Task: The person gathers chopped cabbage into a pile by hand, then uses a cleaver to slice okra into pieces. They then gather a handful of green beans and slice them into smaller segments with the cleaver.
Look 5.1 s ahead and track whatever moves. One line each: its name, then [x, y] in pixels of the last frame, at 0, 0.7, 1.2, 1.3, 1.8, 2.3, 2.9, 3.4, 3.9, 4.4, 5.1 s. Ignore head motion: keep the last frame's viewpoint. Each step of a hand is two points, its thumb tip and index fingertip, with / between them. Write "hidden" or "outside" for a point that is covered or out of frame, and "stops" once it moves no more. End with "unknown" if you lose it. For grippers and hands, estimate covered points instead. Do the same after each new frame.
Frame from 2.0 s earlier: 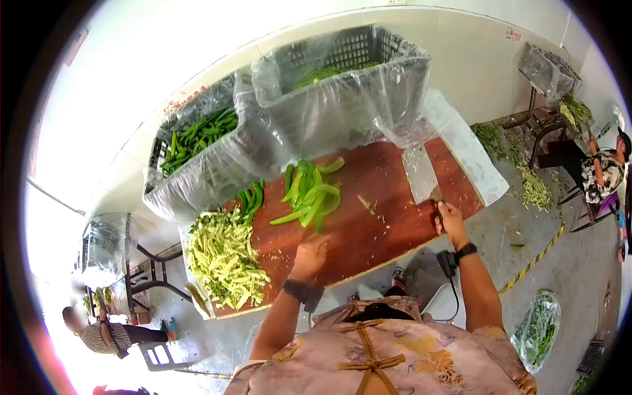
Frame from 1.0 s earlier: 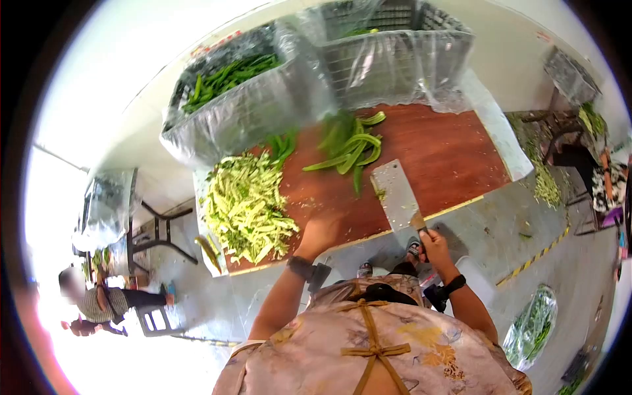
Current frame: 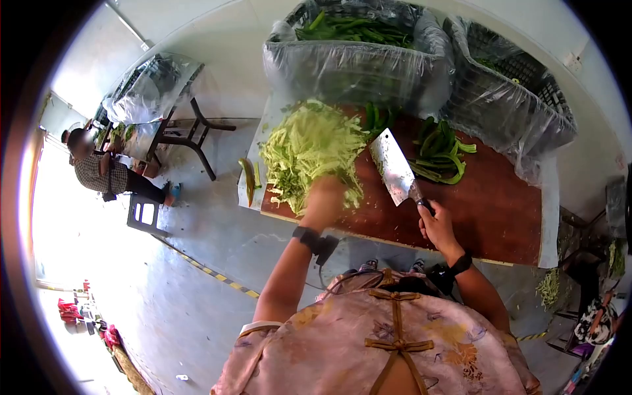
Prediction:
steel cleaver with black handle: [396, 172] [371, 167] [366, 181] [369, 180] [369, 182] [369, 155] [388, 160] [372, 173] [371, 181] [395, 182] [503, 243]
left hand: [338, 191]/[343, 188] [362, 183]/[361, 180] [319, 148]/[317, 149] [323, 147]/[322, 149] [328, 142]/[326, 144] [386, 171]/[383, 170] [331, 163]/[331, 165] [311, 156]/[311, 155] [382, 174]/[379, 173] [355, 159]/[354, 159] [362, 189]/[367, 178]
right hand: [419, 204]/[417, 202] [401, 198]/[398, 201] [405, 214]/[400, 214] [406, 213]/[400, 213] [406, 217]/[401, 214] [402, 201]/[398, 202] [416, 194]/[410, 194] [407, 216]/[410, 200] [427, 211]/[414, 194] [444, 216]/[436, 199] [492, 285]/[492, 287]

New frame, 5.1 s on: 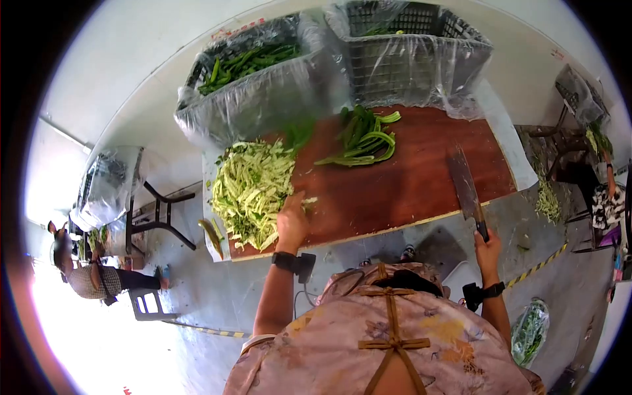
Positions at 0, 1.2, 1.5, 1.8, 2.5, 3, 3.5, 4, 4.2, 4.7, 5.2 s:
steel cleaver with black handle: [465, 188] [476, 178] [481, 174] [481, 169] [465, 158] [457, 156] [457, 154] [446, 146] [456, 150] stops
dark green pepper half: hidden [454, 185] [455, 192] [455, 178] [455, 156] stops
left hand: [301, 202]/[301, 191] [420, 153]/[419, 145] [447, 187]/[449, 184] [447, 180]/[448, 179] [448, 165]/[455, 159] stops
right hand: [475, 232]/[476, 233] [496, 216]/[497, 211] [498, 209]/[501, 204] [496, 200]/[498, 191] [481, 178]/[480, 173] [477, 170]/[473, 162] [477, 167]/[475, 164] [466, 158]/[462, 155] [475, 161]/[471, 158] [473, 169]/[471, 166] [472, 161]/[469, 159]

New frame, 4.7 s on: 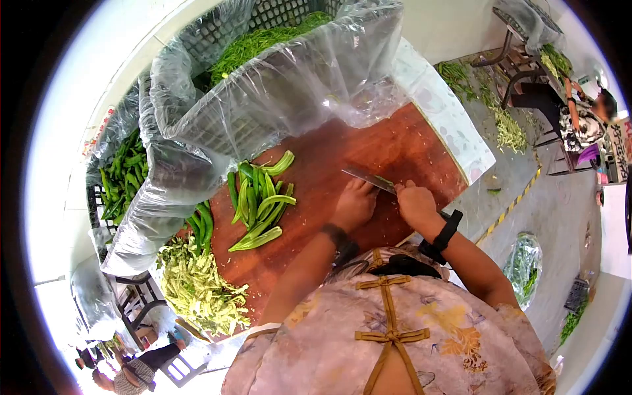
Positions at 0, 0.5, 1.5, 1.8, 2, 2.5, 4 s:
steel cleaver with black handle: [373, 182] [370, 179] [375, 183] [363, 176] [364, 166] [373, 185] [374, 185]
right hand: [403, 194]/[400, 187] [398, 186]/[395, 181] [406, 196]/[401, 190] [395, 187]/[393, 185] [392, 178]/[389, 174] [403, 199]/[402, 195] [403, 199]/[402, 197]

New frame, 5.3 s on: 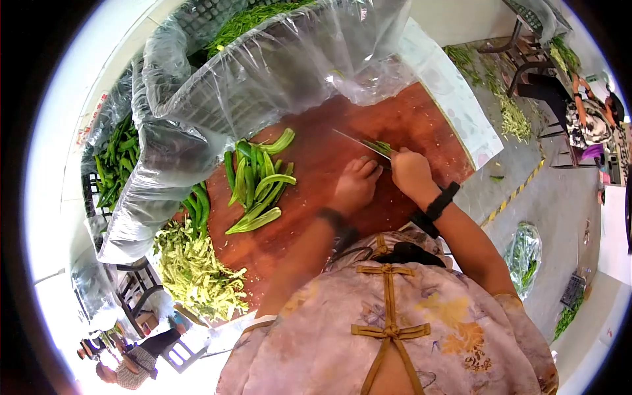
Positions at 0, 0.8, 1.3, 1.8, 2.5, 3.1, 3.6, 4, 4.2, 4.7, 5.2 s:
steel cleaver with black handle: [364, 145] [358, 141] [373, 156] [372, 166] [370, 149] [374, 164] [365, 149] [371, 163] [361, 157] [370, 163] [363, 149]
left hand: [372, 179]/[380, 167] [370, 180]/[377, 167] [367, 180]/[374, 166] [366, 181]/[372, 165] [360, 178]/[367, 162] stops
right hand: [395, 160]/[394, 157] [390, 159]/[390, 158] [404, 173]/[403, 171] [406, 179]/[406, 176] [398, 165]/[401, 166] [408, 180]/[407, 177] [394, 166]/[396, 167] [402, 179]/[403, 179] [394, 172]/[394, 172] [399, 177]/[402, 179] [392, 164]/[394, 166]

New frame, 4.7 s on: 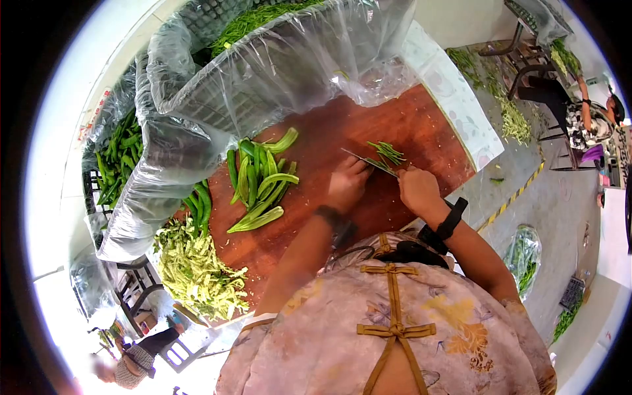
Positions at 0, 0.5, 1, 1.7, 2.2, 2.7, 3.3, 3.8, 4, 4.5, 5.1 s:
steel cleaver with black handle: [372, 163] [366, 149] [358, 155] [381, 154] [384, 154] [376, 160] [354, 154] [363, 160] [356, 157] [364, 159] [365, 148]
right hand: [401, 178]/[404, 179] [394, 164]/[397, 166] [388, 169]/[390, 170] [405, 173]/[408, 172] [408, 174]/[412, 175] [405, 175]/[406, 177] [386, 166]/[386, 166] [395, 177]/[396, 176] [387, 173]/[388, 172] [392, 176]/[395, 176] [387, 168]/[393, 170]

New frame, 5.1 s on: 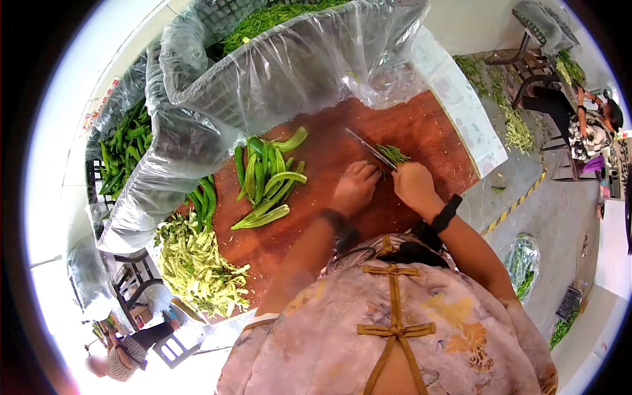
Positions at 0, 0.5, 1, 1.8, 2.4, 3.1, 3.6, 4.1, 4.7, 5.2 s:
steel cleaver with black handle: [373, 150] [368, 154] [377, 154] [377, 140] [395, 169] [400, 165] [401, 165] [401, 163] [389, 157] [381, 163]
curved green pepper half: [285, 176] [285, 176] [285, 176] [285, 176] [297, 169] [351, 158] [361, 177] [365, 176] [362, 160] [365, 162]
bunch of thin green pepper strips: [392, 154] [392, 154] [392, 154] [380, 149] [394, 153] stops
left hand: [373, 180]/[379, 171] [373, 182]/[379, 173] [373, 181]/[379, 172] [361, 177]/[366, 167] [297, 178]/[296, 162] [331, 158]/[336, 151] [343, 162]/[347, 154] [361, 175]/[364, 169] [370, 180]/[376, 167] [374, 177]/[378, 164]
right hand: [394, 171]/[400, 173] [391, 175]/[396, 178] [396, 176]/[401, 179] [397, 162]/[404, 165] [416, 187]/[421, 189] [418, 186]/[423, 189] [419, 186]/[425, 187] [418, 186]/[425, 186] [412, 180]/[414, 181] [411, 181]/[412, 182]

